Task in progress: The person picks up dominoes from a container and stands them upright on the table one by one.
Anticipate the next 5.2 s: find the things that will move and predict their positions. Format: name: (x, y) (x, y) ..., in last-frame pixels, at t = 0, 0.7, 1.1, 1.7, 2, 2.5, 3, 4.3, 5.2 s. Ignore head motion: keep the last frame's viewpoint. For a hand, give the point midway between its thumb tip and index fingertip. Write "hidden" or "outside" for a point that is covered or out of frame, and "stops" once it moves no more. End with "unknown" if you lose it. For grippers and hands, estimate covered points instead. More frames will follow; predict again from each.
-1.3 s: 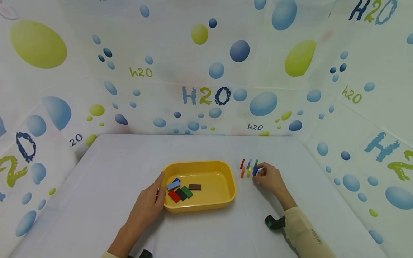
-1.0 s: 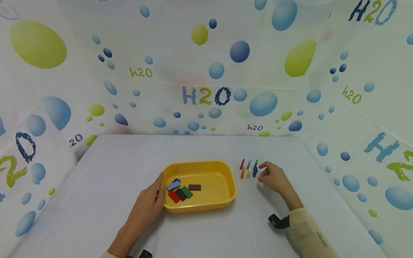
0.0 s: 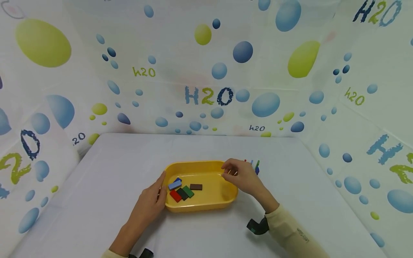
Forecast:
brown domino: (196, 187) (196, 187) (196, 187) (194, 187) (193, 187) (193, 186) (193, 184) (198, 177) (216, 168)
right hand: (217, 172) (199, 174) (190, 177) (186, 185) (186, 186) (186, 187) (186, 187) (191, 179) (210, 168)

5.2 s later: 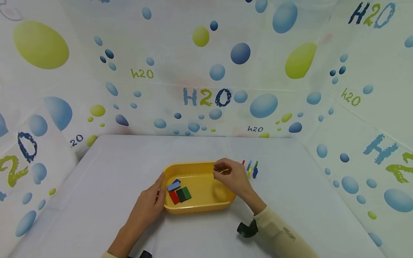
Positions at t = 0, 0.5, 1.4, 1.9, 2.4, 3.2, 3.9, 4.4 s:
brown domino: (215, 168) (228, 166) (241, 178) (244, 182) stops
right hand: (209, 169) (222, 167) (236, 175) (239, 180) (239, 182) (239, 183) (223, 179) (185, 185)

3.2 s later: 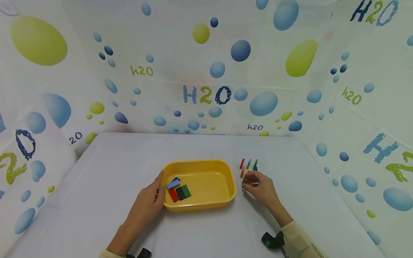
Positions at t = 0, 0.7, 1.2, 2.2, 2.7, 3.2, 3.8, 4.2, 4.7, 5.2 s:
green domino: (186, 191) (186, 191) (186, 191) (186, 188) (186, 187) (185, 185) (186, 181) (189, 175) (195, 172) (203, 170)
right hand: (238, 181) (223, 177) (184, 183) (178, 191) (179, 190) (179, 188) (179, 184) (181, 177) (189, 174) (196, 172)

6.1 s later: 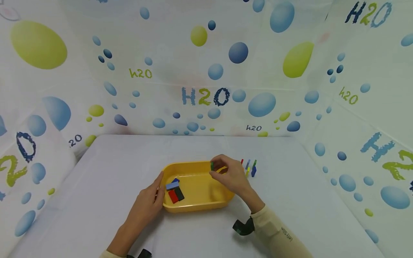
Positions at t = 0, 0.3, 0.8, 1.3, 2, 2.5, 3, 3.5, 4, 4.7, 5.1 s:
green domino: (212, 166) (215, 166) (223, 166) (232, 166) (247, 167) (250, 172) (249, 176) (248, 178) stops
right hand: (206, 168) (209, 167) (215, 168) (225, 167) (240, 169) (243, 174) (242, 179) (243, 180) (244, 179) (234, 172) (204, 174)

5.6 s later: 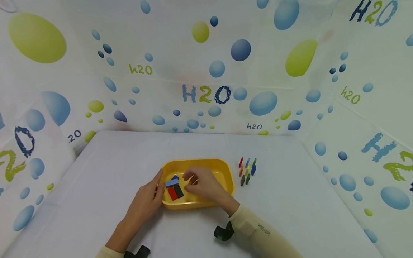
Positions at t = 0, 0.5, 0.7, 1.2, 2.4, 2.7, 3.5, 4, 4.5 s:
black domino: (179, 191) (178, 189) (178, 188) (178, 189) (181, 190) (181, 189) (181, 182) (189, 179) (198, 176)
right hand: (179, 184) (172, 187) (173, 190) (172, 193) (176, 194) (176, 193) (175, 186) (182, 183) (192, 179)

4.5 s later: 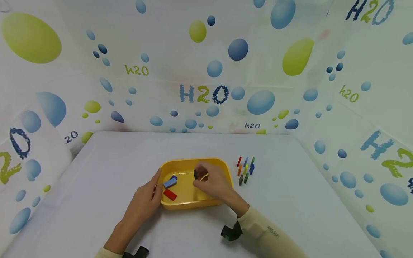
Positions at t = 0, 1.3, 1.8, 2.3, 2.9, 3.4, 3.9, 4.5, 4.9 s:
black domino: (196, 175) (233, 166) (245, 166) (251, 169) (255, 171) (253, 176) (253, 177) stops
right hand: (189, 178) (226, 169) (238, 169) (244, 171) (248, 173) (248, 177) (248, 179) (250, 178) (248, 171)

